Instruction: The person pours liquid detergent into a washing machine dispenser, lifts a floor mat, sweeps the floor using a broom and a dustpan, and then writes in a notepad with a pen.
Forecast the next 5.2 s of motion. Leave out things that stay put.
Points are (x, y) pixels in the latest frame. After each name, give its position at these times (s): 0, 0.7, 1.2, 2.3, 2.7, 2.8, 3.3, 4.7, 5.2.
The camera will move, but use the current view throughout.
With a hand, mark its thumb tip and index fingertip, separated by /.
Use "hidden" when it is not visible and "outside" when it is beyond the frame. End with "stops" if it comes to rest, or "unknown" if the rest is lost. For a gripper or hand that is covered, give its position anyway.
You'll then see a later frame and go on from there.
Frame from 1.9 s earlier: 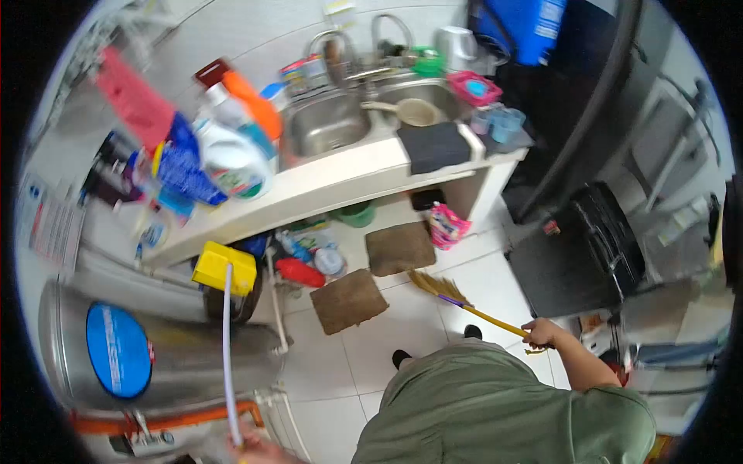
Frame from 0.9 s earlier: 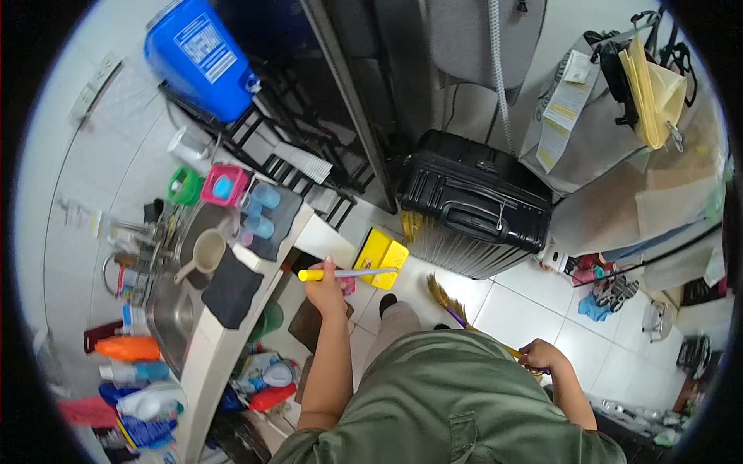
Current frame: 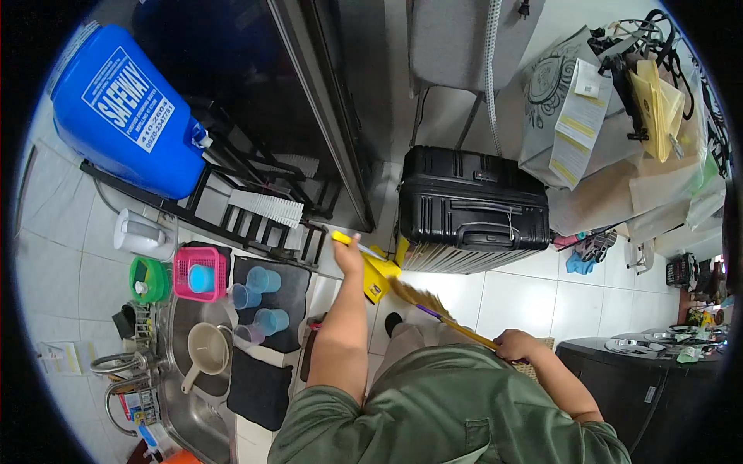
yellow long-handled dustpan: (378, 276) (363, 245) (339, 225) (330, 229) (318, 228) (317, 231) (366, 209) hidden hidden
straw broom with yellow handle: (445, 319) (408, 274) (383, 236) (368, 234) (382, 231) (374, 227) (344, 203) hidden hidden
left hand: (356, 237)/(341, 234) (314, 227)/(304, 232) (306, 214)/(298, 224) (364, 229)/(354, 226) (369, 220)/(357, 213) (348, 211)/(333, 214) (310, 214)/(305, 214) (594, 254)/(589, 253) (663, 270)/(661, 269)
right hand: (499, 352)/(496, 346) (453, 292)/(452, 291) (402, 229)/(403, 234) (381, 226)/(384, 231) (396, 222)/(398, 229) (397, 217)/(399, 223) (312, 211)/(317, 216) (624, 330)/(619, 337) (654, 311)/(652, 313)

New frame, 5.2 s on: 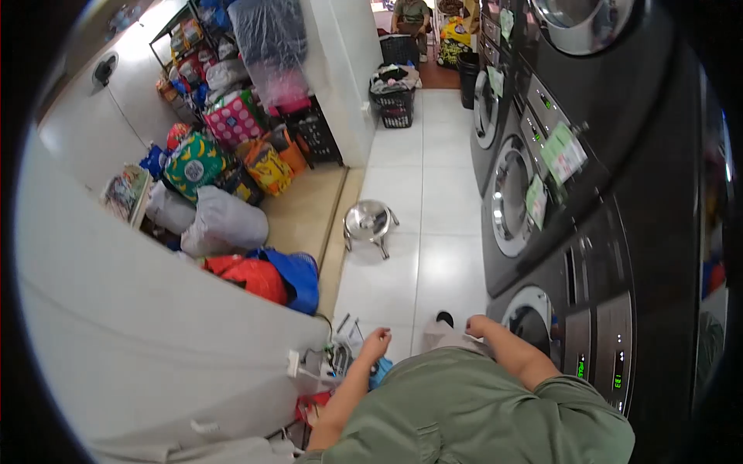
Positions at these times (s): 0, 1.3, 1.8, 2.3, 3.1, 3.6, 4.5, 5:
small spiral notepad: (347, 329) (347, 329) (347, 329) (355, 332) (359, 332) (370, 310) (403, 226) (429, 221)
black ballpoint pen: (342, 324) (342, 324) (342, 324) (342, 324) (366, 329) (372, 303) (407, 204) (412, 198)
left hand: (389, 335)/(386, 330) (415, 165)/(413, 167) (430, 203)/(431, 211) (415, 209)/(420, 215) (414, 199)/(417, 206) (413, 204)/(416, 208) (411, 218)/(413, 227) (430, 213)/(439, 220)
right hand: (465, 330)/(468, 327) (369, 217)/(374, 216) (357, 313)/(352, 312) (353, 323)/(351, 326) (360, 334)/(356, 338) (371, 305)/(372, 309) (398, 221)/(400, 225) (421, 205)/(421, 208)

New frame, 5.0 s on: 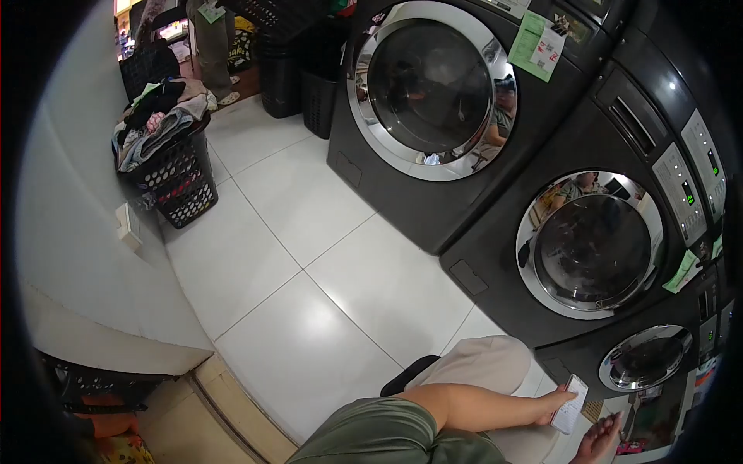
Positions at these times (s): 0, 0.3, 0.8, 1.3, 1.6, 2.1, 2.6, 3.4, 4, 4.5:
small spiral notepad: (569, 404) (566, 409) (568, 429) (586, 429) stops
black ballpoint pen: (612, 425) (588, 424) (599, 455) (615, 450) (613, 450) (609, 451) (609, 451) (608, 453) (607, 453) (603, 457)
left hand: (575, 399)/(578, 389) (565, 416)/(572, 410) (557, 441)/(579, 426) (558, 449)/(575, 432) stops
right hand: (623, 413)/(615, 415) (587, 407)/(586, 403) (592, 438)/(588, 436) (582, 435)/(576, 443) (580, 436)/(572, 446) stops

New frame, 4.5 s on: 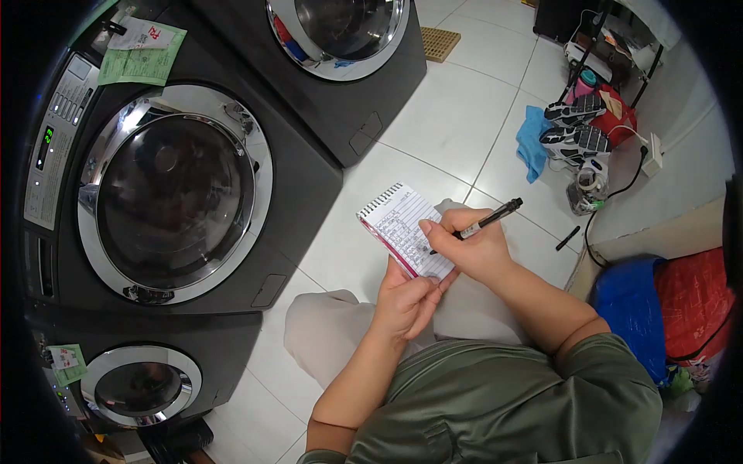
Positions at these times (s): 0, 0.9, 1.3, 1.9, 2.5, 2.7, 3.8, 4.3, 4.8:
black ballpoint pen: (481, 224) (484, 213) (494, 217) (496, 229) (485, 231) (482, 231) (483, 227) (485, 226) (499, 222)
right hand: (426, 228)/(443, 245) (433, 217)/(450, 239) (444, 218)/(462, 243) (430, 230)/(437, 235) (429, 230)/(453, 252) (428, 232)/(453, 252) (430, 229)/(456, 248) (433, 226)/(461, 246) (443, 222)/(468, 244)

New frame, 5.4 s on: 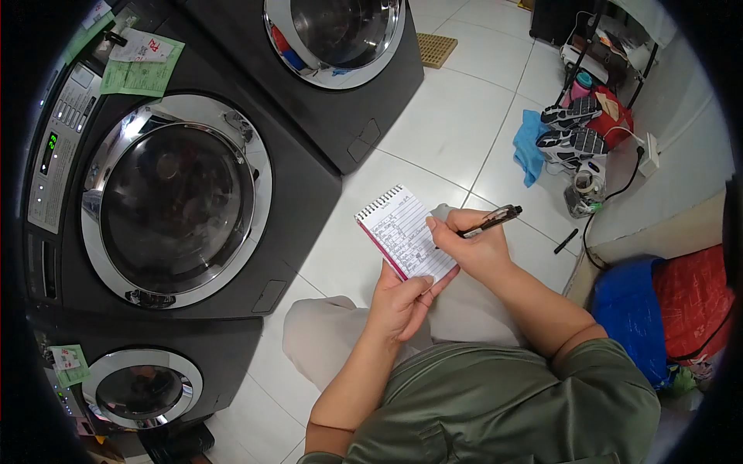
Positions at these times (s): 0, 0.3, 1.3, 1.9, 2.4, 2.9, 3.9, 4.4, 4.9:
small spiral notepad: (404, 234) (405, 234) (333, 317) (338, 279) (320, 299) (400, 242) (570, 217) stops
black ballpoint pen: (483, 225) (486, 224) (436, 331) (416, 295) (385, 315) (526, 258) (585, 225) (577, 208) (577, 208)
left hand: (431, 283)/(421, 230) (432, 282)/(422, 229) (406, 317)/(393, 242) (81, 358)/(76, 357) (70, 344)/(70, 356) (83, 343)/(81, 344) (527, 265)/(542, 251) (524, 257)/(541, 240) (527, 253)/(546, 238)
right hand: (432, 225)/(455, 247) (435, 226)/(460, 245) (425, 231)/(420, 229) (395, 219)/(395, 216) (379, 233)/(388, 235) (452, 188)/(441, 180) (570, 232)/(572, 235) (566, 229)/(570, 232) (489, 186)/(491, 201)

